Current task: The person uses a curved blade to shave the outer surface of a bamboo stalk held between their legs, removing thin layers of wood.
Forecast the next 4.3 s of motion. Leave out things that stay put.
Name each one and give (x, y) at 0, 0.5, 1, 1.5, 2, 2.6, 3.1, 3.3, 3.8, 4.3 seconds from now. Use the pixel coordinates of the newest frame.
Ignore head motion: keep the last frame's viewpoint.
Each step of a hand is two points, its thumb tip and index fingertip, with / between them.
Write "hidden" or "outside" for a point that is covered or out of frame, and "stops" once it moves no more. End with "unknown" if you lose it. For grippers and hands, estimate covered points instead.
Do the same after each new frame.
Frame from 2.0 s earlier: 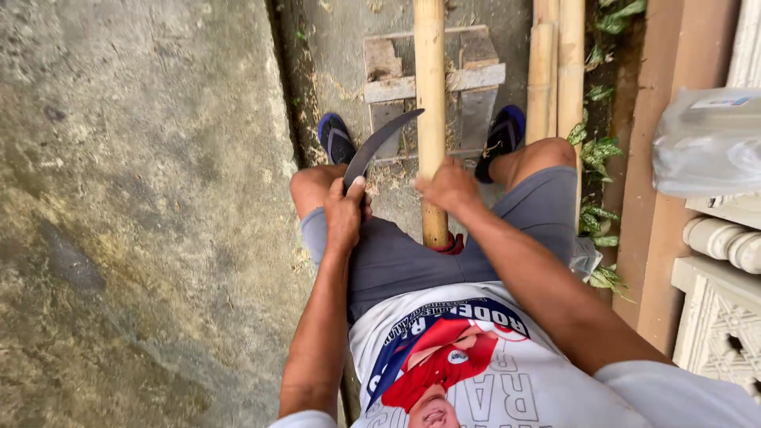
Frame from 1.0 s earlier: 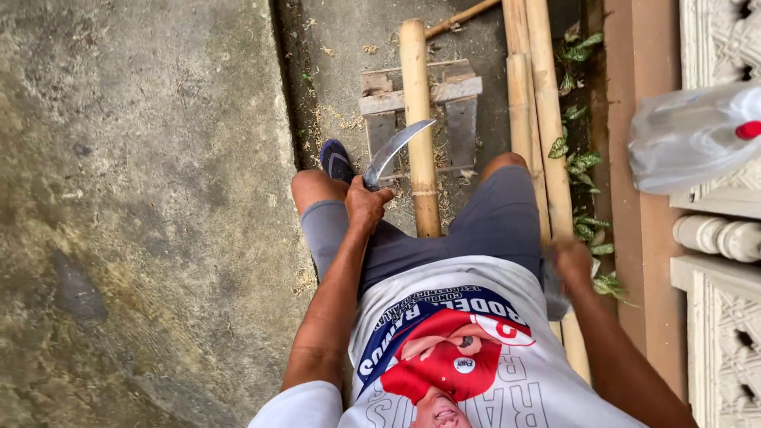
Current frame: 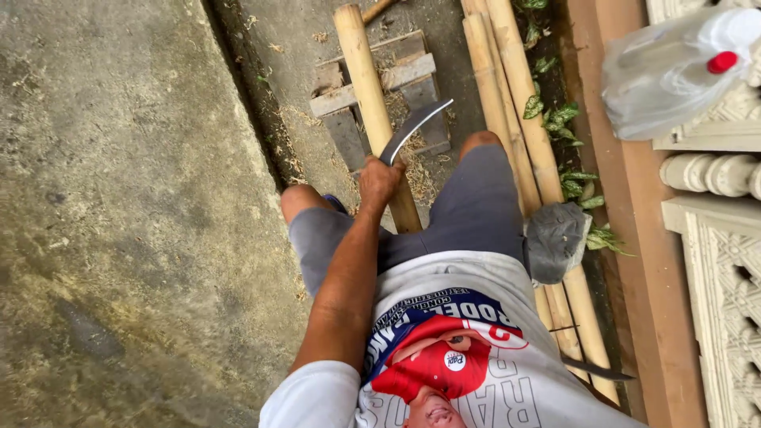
curved dark blade: (404, 131) (409, 150) (410, 142) (384, 132) (370, 150) (366, 230) (378, 200) (397, 207) (392, 210) (372, 150)
partly shaved bamboo stalk: (377, 125) (381, 141) (385, 164) (386, 169) (387, 193) (400, 175) stops
left hand: (403, 159)/(378, 163) (406, 171)/(380, 171) (407, 162)/(379, 158) (396, 138)/(367, 135) (387, 167)/(372, 173) (366, 257)/(358, 260) (369, 221)/(360, 224) (387, 222)/(378, 226) (377, 225)/(367, 231) (364, 160)/(356, 173)
right hand: (516, 242)/(516, 249) (496, 228)/(497, 235) (474, 243)/(475, 249) (482, 251)/(482, 257) (513, 289)/(511, 294) (601, 252)/(601, 239) (437, 213)/(436, 195) (432, 204)/(433, 181) (423, 198)/(423, 190) (406, 136)/(407, 131)

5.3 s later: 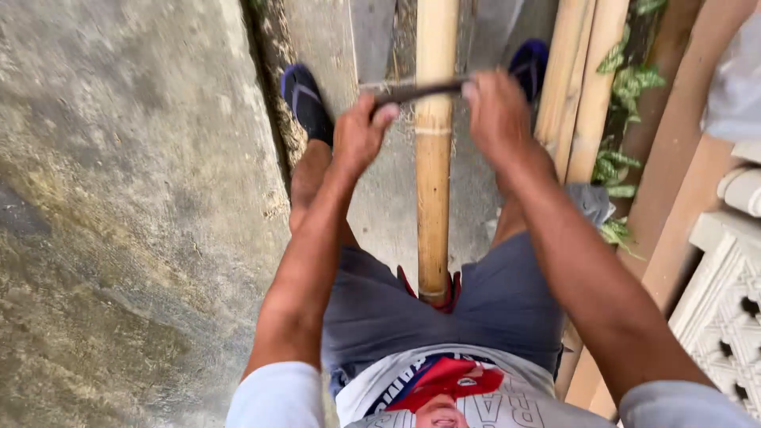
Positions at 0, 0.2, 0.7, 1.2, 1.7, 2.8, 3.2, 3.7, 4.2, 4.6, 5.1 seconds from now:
curved dark blade: (414, 92) (414, 130) (412, 70) (418, 115) (421, 95) (419, 139) (439, 96) (442, 110) (435, 88) (434, 112) (432, 87)
left hand: (398, 118)/(384, 123) (401, 139)/(392, 143) (392, 94)/(385, 96) (406, 111)/(390, 108) (402, 117)/(384, 120) (405, 135)/(389, 131) (422, 109)/(402, 110) (425, 116)/(405, 119) (417, 115)/(397, 121) (417, 121)/(397, 122) (411, 108)/(389, 115)
right hand: (462, 78)/(468, 72) (473, 118)/(479, 120) (462, 60)/(475, 70) (475, 104)/(482, 103) (476, 97)/(480, 94) (477, 125)/(481, 122) (491, 100)/(495, 96) (486, 101)/(487, 98) (486, 86)/(484, 88) (486, 94)/(487, 90) (488, 79)/(491, 77)

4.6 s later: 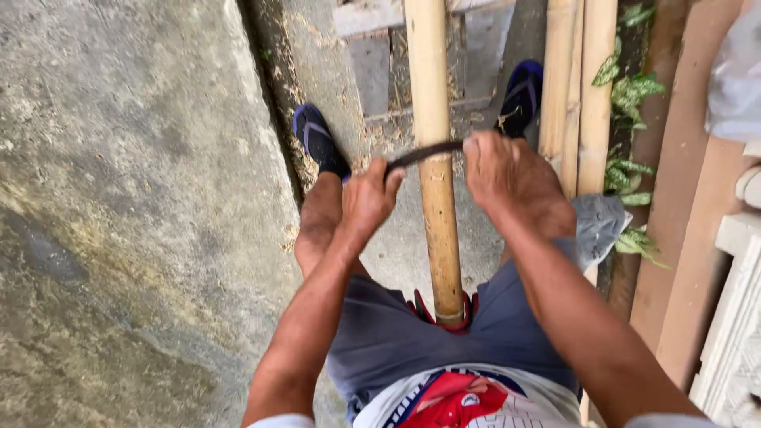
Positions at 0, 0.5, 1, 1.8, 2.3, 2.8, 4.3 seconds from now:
curved dark blade: (419, 155) (416, 132) (421, 146) (420, 136) (439, 134) (445, 145) (424, 129)
partly shaved bamboo stalk: (434, 160) (434, 160) (434, 160) (434, 160) (432, 154) (438, 158) (450, 160)
left hand: (403, 164)/(385, 165) (398, 152)/(380, 158) (405, 156)/(387, 161) (396, 157)/(381, 163) (408, 149)/(397, 144) (413, 152)/(403, 155) (420, 168)/(420, 175)
right hand: (465, 136)/(467, 131) (466, 122)/(470, 120) (470, 134)/(475, 135) (432, 205)/(479, 178) (423, 230)/(451, 217) (423, 232)/(454, 214) (436, 237)/(464, 226)

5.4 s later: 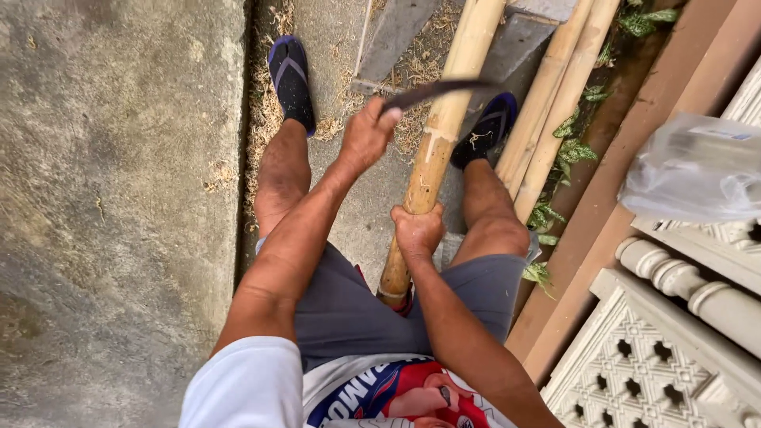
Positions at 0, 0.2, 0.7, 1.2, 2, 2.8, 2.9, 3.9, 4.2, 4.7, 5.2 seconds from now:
curved dark blade: (426, 92) (438, 124) (429, 94) (428, 96) (425, 166) (420, 128) (424, 130) (423, 151) (418, 146) (428, 138) (424, 75)
partly shaved bamboo stalk: (440, 134) (443, 137) (442, 137) (435, 135) (426, 131) stops
left hand: (401, 112)/(395, 121) (410, 120)/(403, 124) (409, 126)/(406, 132) (410, 129)/(400, 133) (402, 162)/(388, 164) (397, 134)/(388, 136) (398, 127)/(384, 127) (399, 154)/(385, 153) (395, 151)/(384, 159) (403, 139)/(393, 145) (394, 98)/(382, 107)

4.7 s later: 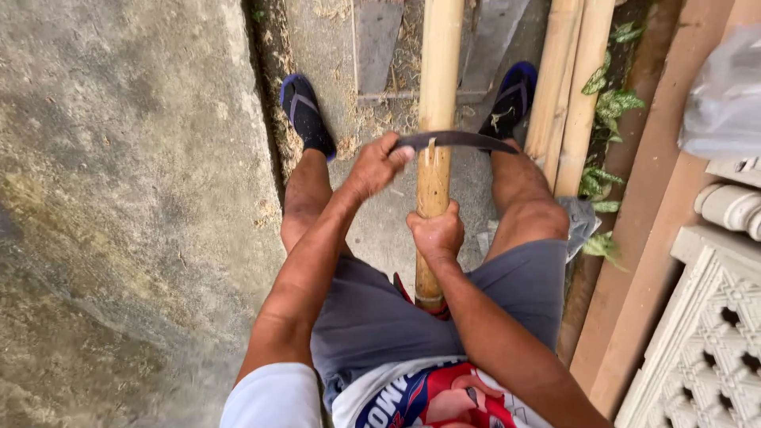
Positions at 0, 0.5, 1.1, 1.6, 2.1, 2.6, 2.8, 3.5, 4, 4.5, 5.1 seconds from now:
curved dark blade: (440, 138) (417, 79) (439, 138) (427, 118) (439, 111) (432, 102) (440, 110) (439, 125) (441, 120) (439, 116) (421, 103)
partly shaved bamboo stalk: (435, 131) (433, 136) (424, 137) (420, 125) (415, 121) (414, 124) (417, 125) (417, 130) (419, 131) (422, 129) (429, 133)
left hand: (414, 146)/(406, 154) (392, 111)/(383, 122) (414, 148)/(396, 148) (396, 136)/(382, 141) (411, 124)/(402, 123) (405, 117)/(395, 119) (418, 129)/(403, 125) (417, 139)/(402, 136) (421, 140)/(404, 134) (408, 134)/(397, 137) (407, 123)/(397, 127)

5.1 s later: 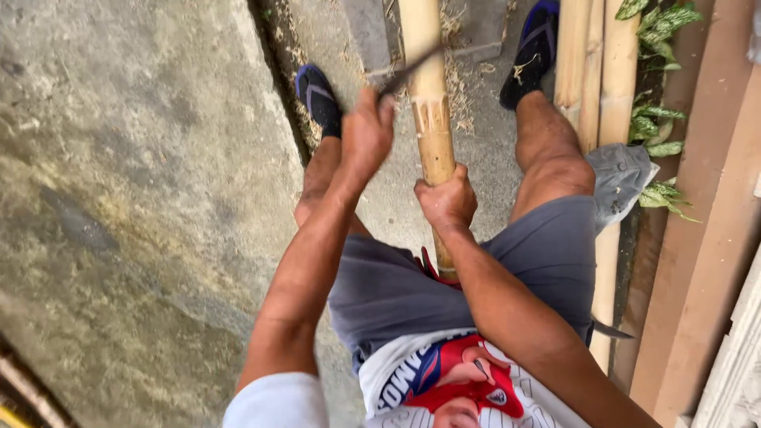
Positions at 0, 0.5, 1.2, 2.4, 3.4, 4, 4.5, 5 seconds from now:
curved dark blade: (404, 74) (429, 95) (428, 113) (426, 82) (410, 76) (416, 90) (434, 98) (445, 109)
left hand: (392, 98)/(384, 103) (403, 122)/(393, 119) (404, 143)/(398, 145) (402, 112)/(391, 113) (399, 101)/(400, 110) (405, 119)/(405, 124) (416, 127)/(407, 134) (425, 132)/(412, 135)
right hand: (420, 183)/(450, 169) (421, 186)/(453, 167) (496, 126)/(506, 103) (473, 60)/(479, 48) (459, 52)/(478, 46) (460, 67)/(480, 65) (484, 63)/(488, 54) (486, 72)/(488, 68)

